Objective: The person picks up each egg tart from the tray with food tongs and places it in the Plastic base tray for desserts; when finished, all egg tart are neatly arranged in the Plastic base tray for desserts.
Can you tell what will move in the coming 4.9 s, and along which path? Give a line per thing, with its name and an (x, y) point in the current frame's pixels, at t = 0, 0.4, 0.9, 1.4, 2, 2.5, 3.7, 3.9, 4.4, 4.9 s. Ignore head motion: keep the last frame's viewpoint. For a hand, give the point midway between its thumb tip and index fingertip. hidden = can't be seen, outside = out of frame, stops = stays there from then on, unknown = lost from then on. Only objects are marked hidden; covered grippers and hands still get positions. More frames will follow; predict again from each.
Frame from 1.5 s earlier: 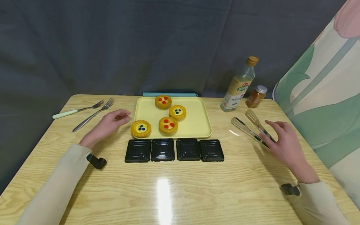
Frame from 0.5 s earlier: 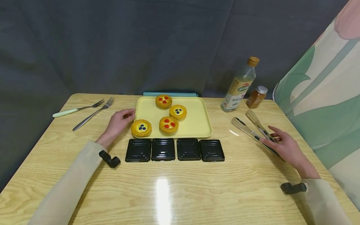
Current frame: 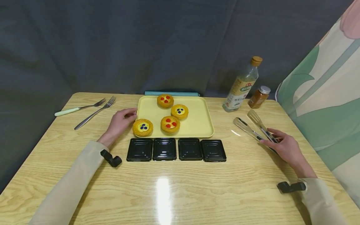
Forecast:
metal food tongs: (260, 133) (259, 133) (260, 132) (253, 132) (234, 135) (221, 128) (203, 119) (203, 119) (202, 119) (205, 119)
right hand: (268, 135) (268, 135) (269, 136) (260, 134) (240, 136) (227, 129) (209, 120) (208, 119) (208, 119) (211, 120)

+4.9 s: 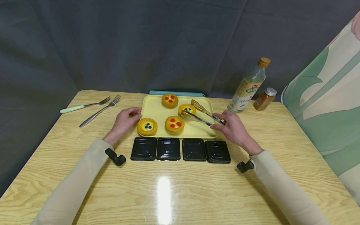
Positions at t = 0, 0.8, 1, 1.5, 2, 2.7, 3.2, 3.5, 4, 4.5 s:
metal food tongs: (210, 120) (224, 127) (229, 131) (242, 144) (252, 157) (250, 165) (252, 165) (251, 157) (238, 147) (216, 136)
egg tart with blue berries: (187, 111) (197, 116) (201, 119) (211, 129) (220, 140) (219, 147) stops
right hand: (216, 121) (229, 129) (234, 133) (248, 146) (258, 161) (258, 167) (259, 166) (258, 161) (243, 148) (221, 137)

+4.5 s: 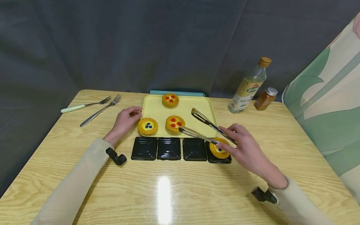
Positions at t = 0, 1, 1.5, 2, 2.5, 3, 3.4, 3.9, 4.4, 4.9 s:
metal food tongs: (217, 136) (200, 132) (199, 132) (201, 132) (206, 133) (216, 142) (224, 150) (225, 156) (225, 156) (224, 152)
egg tart with red berries: (175, 124) (175, 124) (175, 124) (176, 124) (180, 123) (188, 131) (195, 139) (197, 144) stops
right hand: (222, 137) (205, 133) (205, 133) (206, 133) (212, 135) (222, 144) (231, 152) (232, 157) (231, 158) (231, 153)

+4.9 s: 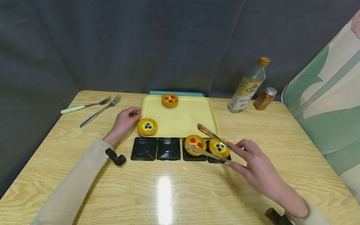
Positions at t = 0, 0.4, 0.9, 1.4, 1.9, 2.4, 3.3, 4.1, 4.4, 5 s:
metal food tongs: (224, 152) (215, 145) (193, 136) (178, 131) (174, 132) (173, 133) (177, 133) (190, 142) (195, 147) (199, 153)
egg tart with blue berries: (147, 127) (147, 127) (147, 127) (147, 127) (147, 127) (147, 127) (150, 125) (161, 132) (166, 138) (169, 144)
right hand: (230, 153) (220, 146) (198, 137) (183, 134) (177, 133) (176, 134) (181, 134) (194, 143) (199, 147) (204, 154)

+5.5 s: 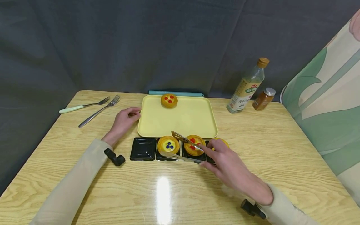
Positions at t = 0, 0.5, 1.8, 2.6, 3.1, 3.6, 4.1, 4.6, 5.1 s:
metal food tongs: (198, 154) (201, 146) (196, 106) (190, 105) (190, 106) (190, 106) (192, 107) (194, 113) (192, 120)
egg tart with red berries: (169, 101) (169, 101) (169, 101) (169, 101) (169, 101) (170, 101) (171, 102) (170, 105) (166, 113)
right hand: (204, 155) (207, 147) (201, 107) (194, 106) (193, 106) (194, 106) (196, 108) (198, 113) (197, 121)

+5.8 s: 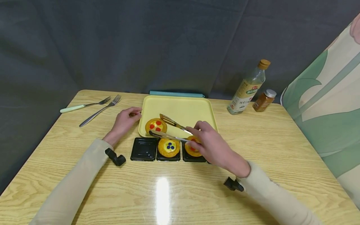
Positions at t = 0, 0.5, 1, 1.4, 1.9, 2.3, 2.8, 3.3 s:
metal food tongs: (186, 136) (178, 145) (174, 149) (175, 149) (193, 141) (218, 135) (246, 122) (251, 126)
egg tart with red berries: (156, 128) (147, 139) (143, 144) stops
right hand: (190, 137) (182, 147) (179, 149) (180, 150) (197, 142) (223, 135) (251, 123) (255, 124)

